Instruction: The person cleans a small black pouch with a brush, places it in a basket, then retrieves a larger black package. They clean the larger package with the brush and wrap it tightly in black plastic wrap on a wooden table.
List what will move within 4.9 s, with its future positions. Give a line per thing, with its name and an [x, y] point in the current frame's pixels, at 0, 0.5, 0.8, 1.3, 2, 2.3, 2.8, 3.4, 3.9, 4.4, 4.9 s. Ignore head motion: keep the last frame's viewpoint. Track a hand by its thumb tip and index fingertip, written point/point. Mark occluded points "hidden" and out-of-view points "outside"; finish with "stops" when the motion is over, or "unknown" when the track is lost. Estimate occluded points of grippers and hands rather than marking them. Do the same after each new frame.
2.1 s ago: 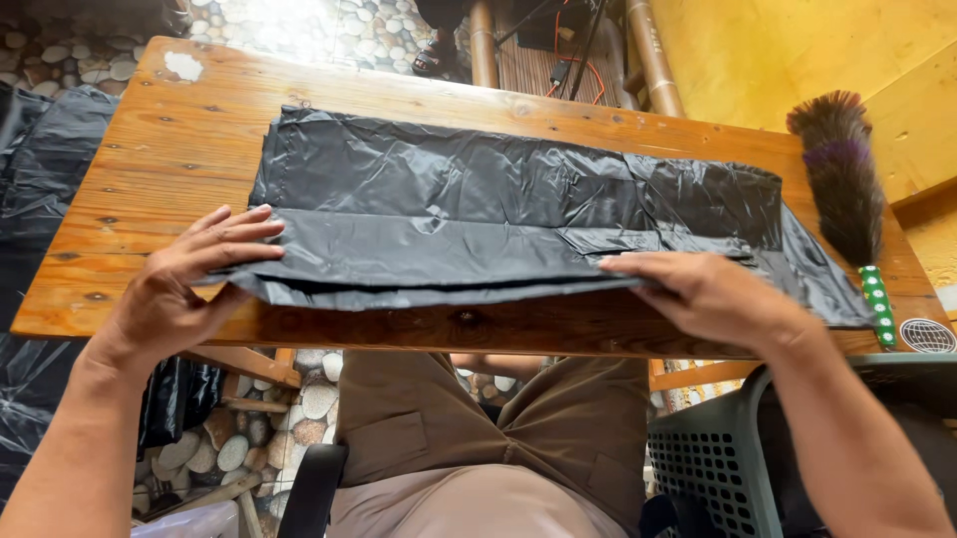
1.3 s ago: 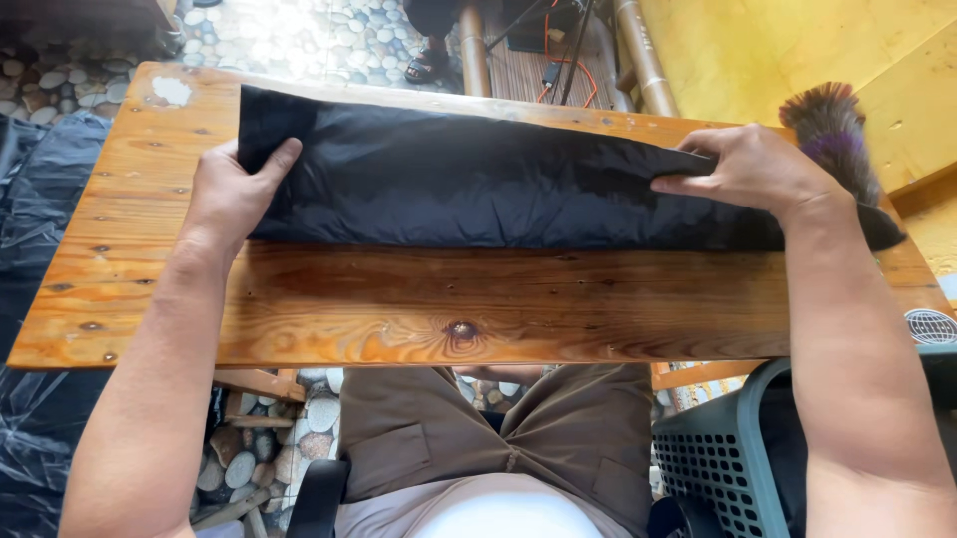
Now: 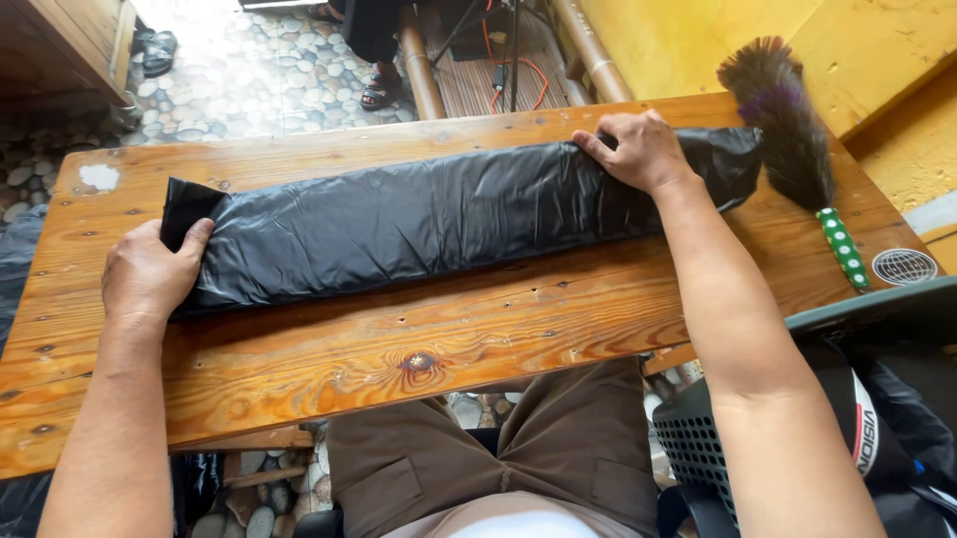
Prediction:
long black plastic package: [478, 209] [460, 216] [466, 217] [465, 219] [456, 223] [454, 220] [440, 224] [453, 219] [462, 204] stops
feather duster with green dotted handle: [800, 157] [800, 157] [800, 157] [800, 157] [800, 157] [800, 157] [800, 157] [800, 157] [800, 157] [799, 156] [693, 148]
left hand: [208, 221]/[182, 249] [222, 214]/[174, 183] [420, 184]/[398, 162] [406, 191]/[396, 184] [476, 183]/[468, 151] [503, 205]/[490, 175] [503, 203]/[491, 174] [321, 230]/[297, 193] [272, 221]/[256, 186] [224, 257]/[200, 221] [223, 251]/[198, 217]
right hand: [574, 138]/[609, 146] [563, 153]/[592, 152] [560, 152]/[584, 151] [595, 133]/[609, 138] [490, 189]/[492, 165] [533, 171]/[527, 152] [646, 159]/[660, 141] [647, 158]/[658, 143] [668, 141]/[686, 122] [822, 208]/[858, 208] [715, 191]/[728, 173]

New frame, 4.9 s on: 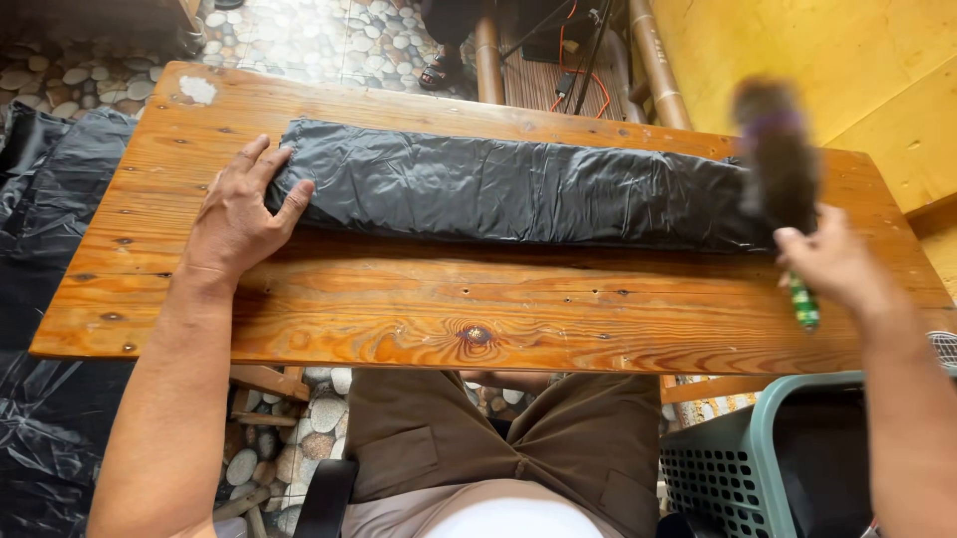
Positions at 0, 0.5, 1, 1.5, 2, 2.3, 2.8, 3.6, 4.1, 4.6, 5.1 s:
long black plastic package: [538, 191] [542, 192] [541, 196] [561, 198] [549, 195] [550, 198] [538, 204] [528, 206] [525, 205] [535, 204] [544, 196]
feather duster with green dotted handle: [785, 187] [365, 258] [719, 251] [614, 219] [822, 198] [865, 215] [868, 206] stops
left hand: [309, 187]/[288, 150] [312, 190]/[300, 175] [314, 189]/[299, 152] [538, 182]/[533, 140] [662, 205]/[639, 162] [662, 182]/[623, 162] [643, 175]/[618, 169] [662, 180]/[668, 161] [676, 195]/[664, 172] [668, 193]/[658, 174] [463, 183]/[444, 149]
right hand: [786, 235]/[801, 220] [437, 355]/[418, 298] [667, 314]/[690, 279] [632, 312]/[633, 267] [820, 249]/[838, 218] [868, 266]/[881, 249] [714, 174]/[716, 151] [678, 180]/[695, 175] [726, 184]/[737, 169] [661, 179]/[652, 159] [654, 184]/[651, 162]

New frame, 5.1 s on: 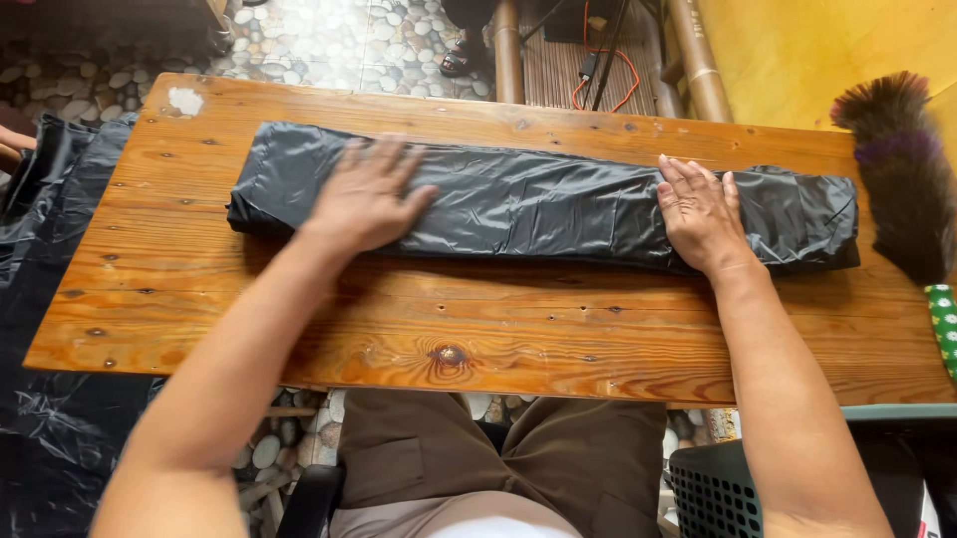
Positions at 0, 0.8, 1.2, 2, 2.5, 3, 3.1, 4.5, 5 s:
long black plastic package: [531, 203] [540, 204] [544, 209] [518, 206] [488, 210] [492, 211] [492, 212] [486, 209] [487, 206]
left hand: [440, 192]/[426, 153] [350, 176]/[340, 140] [348, 176]/[337, 140] [715, 171]/[669, 167] [706, 155]/[662, 167] [708, 138]/[671, 166] [703, 138]/[670, 167] [691, 154]/[668, 174] [691, 155]/[669, 172]
right hand: [659, 186]/[658, 161] [717, 189]/[731, 163] [756, 194]/[756, 171] [751, 201]/[755, 173] [750, 202]/[773, 166] [713, 135]/[703, 171] [701, 141]/[700, 178] [713, 179]/[739, 162] [701, 185]/[709, 156]

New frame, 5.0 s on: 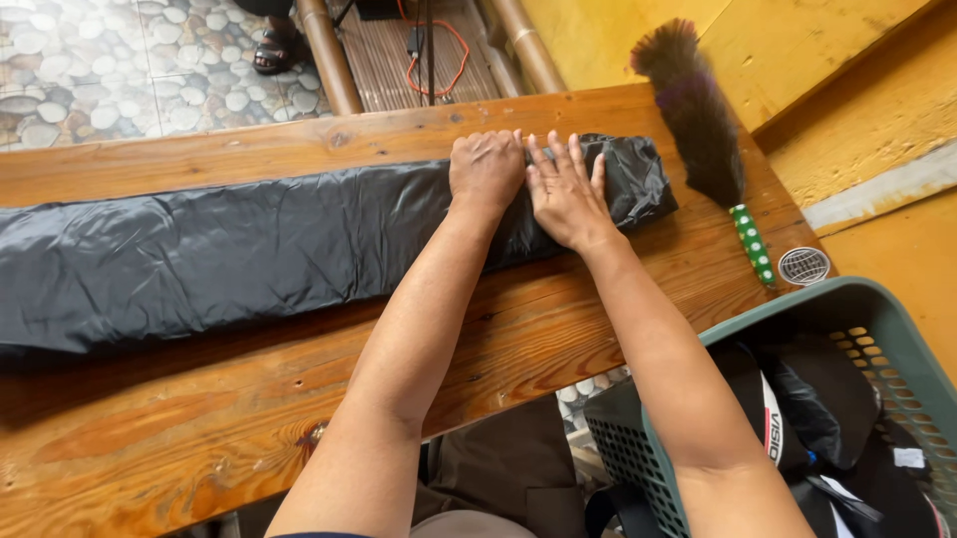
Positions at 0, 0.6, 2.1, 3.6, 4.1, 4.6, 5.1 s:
long black plastic package: [329, 239] [375, 234] [379, 232] [388, 229] [396, 231] [388, 229] [378, 236]
left hand: [519, 137]/[506, 156] [338, 249]/[307, 202] outside [110, 265]/[88, 217] [121, 258]/[100, 215] [96, 259]/[105, 213] outside
right hand: [534, 170]/[535, 138] [526, 178]/[526, 150] [531, 180]/[533, 151] [609, 179]/[604, 149] [292, 220]/[276, 178] [111, 277]/[102, 227] [102, 292]/[94, 242]

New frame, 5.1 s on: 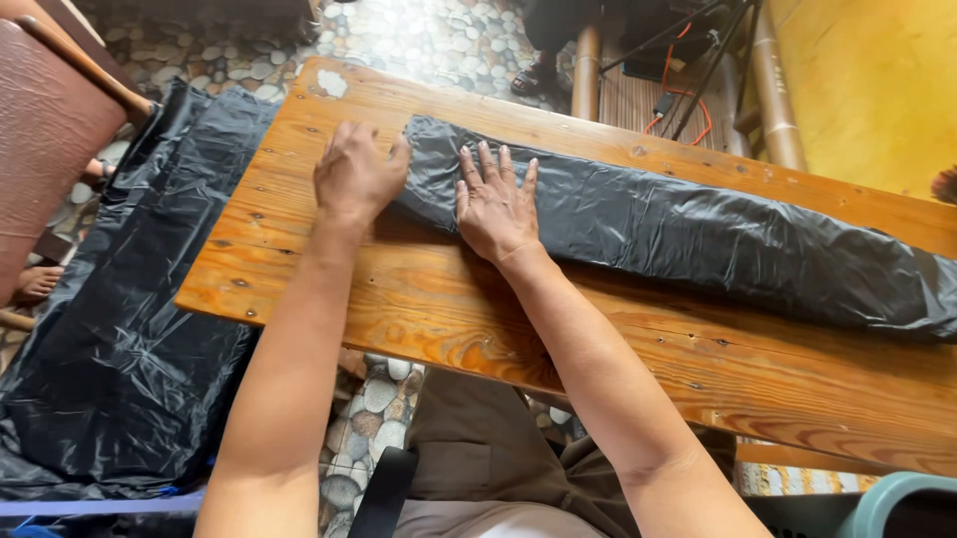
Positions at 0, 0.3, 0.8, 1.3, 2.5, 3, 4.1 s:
long black plastic package: [658, 227] [657, 227] [668, 227] [669, 228] [707, 240] stops
left hand: [409, 148]/[381, 141] [422, 179]/[369, 174] [465, 182]/[426, 156] [468, 191]/[450, 153] [493, 231]/[508, 171] [529, 183]/[527, 155] [511, 177]/[469, 172]
right hand: [458, 186]/[462, 153] [459, 185]/[463, 153] [461, 181]/[475, 149] [465, 176]/[475, 148] [525, 162]/[532, 127] [563, 138]/[559, 114] [525, 140]/[524, 128]

